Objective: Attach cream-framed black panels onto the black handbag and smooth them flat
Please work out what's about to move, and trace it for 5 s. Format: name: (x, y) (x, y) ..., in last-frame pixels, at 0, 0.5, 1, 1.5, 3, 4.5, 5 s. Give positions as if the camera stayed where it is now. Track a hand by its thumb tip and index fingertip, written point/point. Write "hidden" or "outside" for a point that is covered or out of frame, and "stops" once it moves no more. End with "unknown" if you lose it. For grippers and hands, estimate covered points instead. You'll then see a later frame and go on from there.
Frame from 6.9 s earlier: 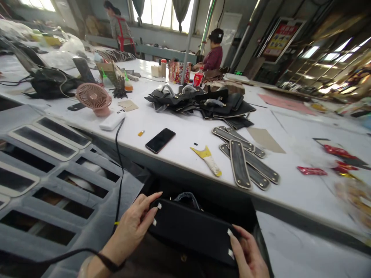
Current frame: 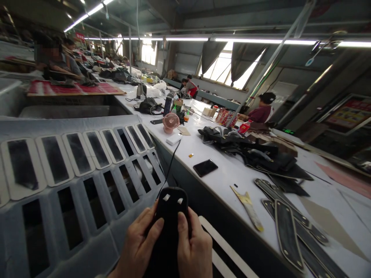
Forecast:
black studded base panel: (168, 243) (171, 250) (171, 264) (183, 260) (182, 261) (155, 229) (148, 225)
black handbag: (169, 255) (170, 262) outside (181, 277) (181, 273) (160, 244) (151, 245)
left hand: (159, 219)/(162, 199) (170, 214)/(179, 215) (166, 239)/(169, 214) (175, 246)/(178, 216) (184, 246)/(178, 205) (140, 174)/(137, 171) (114, 232)/(123, 206)
right hand: (183, 215)/(180, 205) (188, 213)/(182, 221) (183, 255)/(185, 234) (197, 256)/(201, 233) (198, 243)/(202, 224) (190, 240)/(196, 225) (193, 196)/(193, 198)

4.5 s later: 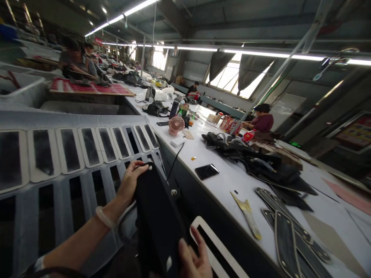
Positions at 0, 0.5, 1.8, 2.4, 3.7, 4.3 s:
black studded base panel: (158, 218) (152, 213) (153, 232) (159, 240) (174, 244) (177, 253)
black handbag: (161, 232) (155, 230) (153, 243) (158, 251) (172, 253) (175, 263)
left hand: (147, 167)/(144, 165) (125, 213)/(131, 193) (150, 217)/(155, 192) (158, 215)/(163, 216) (175, 209)/(182, 204) (173, 219)/(183, 202)
right hand: (189, 231)/(195, 222) (194, 192)/(194, 195) (163, 222)/(178, 207) (174, 221)/(173, 215) (199, 215)/(197, 224) (193, 219)/(196, 206)

